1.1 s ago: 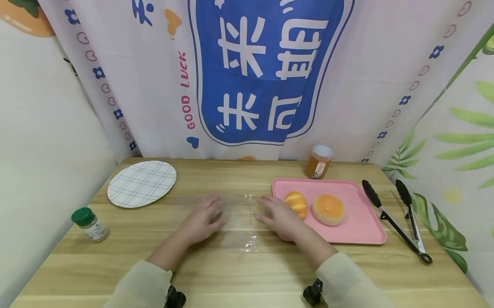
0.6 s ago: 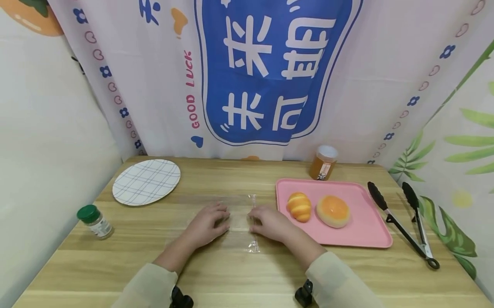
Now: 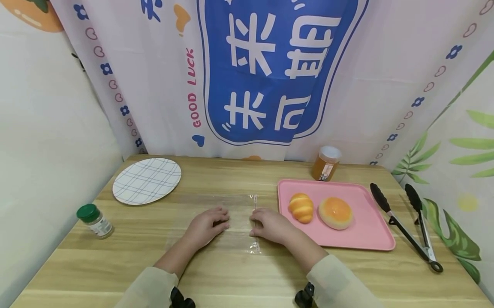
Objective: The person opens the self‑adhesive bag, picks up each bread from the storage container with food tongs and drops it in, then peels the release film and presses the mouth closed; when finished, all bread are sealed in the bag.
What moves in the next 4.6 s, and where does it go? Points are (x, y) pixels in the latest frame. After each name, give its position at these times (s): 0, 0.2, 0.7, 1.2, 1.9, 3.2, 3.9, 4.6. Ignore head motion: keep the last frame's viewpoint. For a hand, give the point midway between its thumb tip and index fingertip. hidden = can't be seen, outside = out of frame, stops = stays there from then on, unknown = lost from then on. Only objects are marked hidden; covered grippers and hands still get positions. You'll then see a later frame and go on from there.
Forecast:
black and steel food tongs: (411, 228) (411, 228) (411, 228) (411, 228) (411, 228) (407, 221) (401, 226) (377, 232)
left hand: (223, 220) (222, 221) (220, 216) (217, 208) stops
right hand: (244, 226) (244, 226) (243, 226) (243, 226) (255, 217) (402, 220) (394, 225) (375, 236)

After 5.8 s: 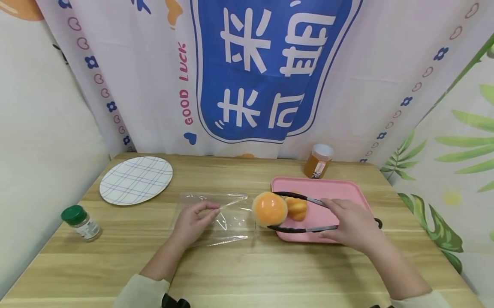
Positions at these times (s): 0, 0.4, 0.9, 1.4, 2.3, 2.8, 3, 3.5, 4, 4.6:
round bread bun: (270, 210) (260, 217) (250, 222) (237, 224) (222, 225) (218, 224) (217, 224) (215, 224) (209, 221) (201, 218)
black and steel food tongs: (313, 215) (300, 218) (289, 221) (275, 221) (260, 224) (255, 223) (253, 223) (251, 223) (248, 224) (243, 223)
left hand: (212, 210) (213, 210) (216, 213) (218, 215) (222, 216) stops
right hand: (314, 217) (301, 218) (289, 221) (274, 222) (260, 222) (256, 222) (255, 223) (252, 224) (249, 223) (244, 222)

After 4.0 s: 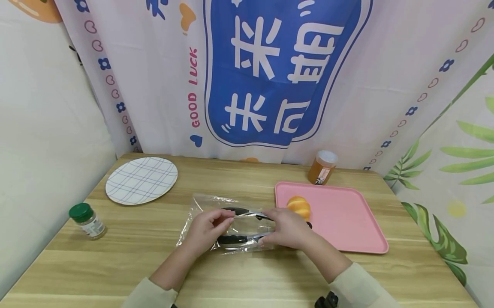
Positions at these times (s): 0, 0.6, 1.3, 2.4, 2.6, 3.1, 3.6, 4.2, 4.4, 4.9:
striped croissant bread: (299, 208) (299, 208) (299, 208) (299, 208) (299, 208) (299, 209) (294, 212) (276, 227) (271, 227) (260, 226)
black and steel food tongs: (253, 227) (249, 225) (249, 225) (330, 221) (335, 219) (335, 215) (333, 220) (317, 227) (311, 225) (299, 225)
right hand: (253, 226) (248, 225) (248, 225) (329, 223) (334, 221) (333, 217) (333, 223) (316, 227) (311, 225) (298, 225)

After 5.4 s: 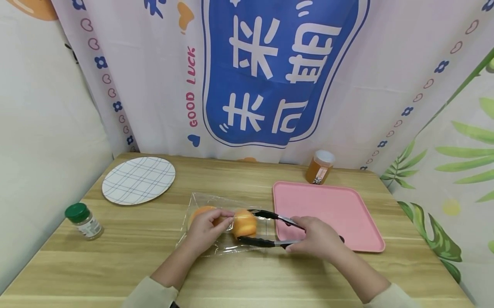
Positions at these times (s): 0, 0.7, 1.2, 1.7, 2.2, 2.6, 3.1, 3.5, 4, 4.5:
black and steel food tongs: (281, 231) (274, 233) (286, 231) (319, 226) (378, 220) (398, 223) (399, 223) (403, 231) stops
right hand: (282, 233) (274, 236) (286, 233) (318, 227) (374, 222) (393, 223) (394, 223) (379, 214) (292, 223) (252, 238)

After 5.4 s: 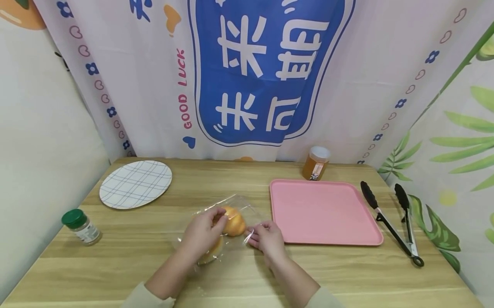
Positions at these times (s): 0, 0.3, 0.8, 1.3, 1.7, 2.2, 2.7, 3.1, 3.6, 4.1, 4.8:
clear self-adhesive plastic bag: (218, 234) (219, 240) (220, 239) (226, 228) (237, 208) (241, 215) stops
round bread bun: (207, 247) (207, 251) (208, 250) (219, 246) (235, 224) (239, 231) stops
striped croissant bread: (233, 222) (230, 224) (230, 224) (234, 211) (240, 198) (244, 209) (249, 218) (248, 217) (248, 215) stops
left hand: (221, 214) (213, 204) (218, 204) (204, 192) (198, 191) (205, 202) (214, 201) (211, 197) (207, 193) (206, 197) (213, 193)
right hand: (249, 227) (250, 225) (248, 224) (257, 208) (273, 194) (274, 197) (273, 197) (273, 191) (275, 193) (274, 191) (252, 181)

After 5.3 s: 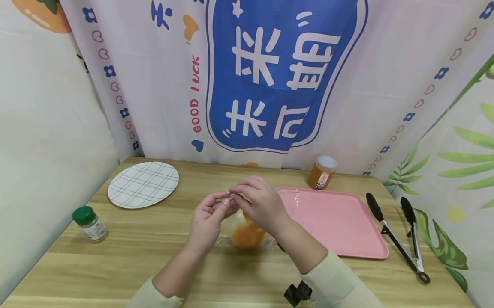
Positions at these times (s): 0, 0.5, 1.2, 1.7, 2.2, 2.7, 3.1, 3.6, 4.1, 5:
thin clear release film strip: hidden hidden (250, 190) (269, 187) (287, 188) (302, 187) (313, 189) (324, 189) (340, 191) hidden
right hand: (225, 193) (225, 193) (243, 186) (271, 183) (301, 183) (324, 184) (339, 185) (351, 186) (368, 189) (347, 247)

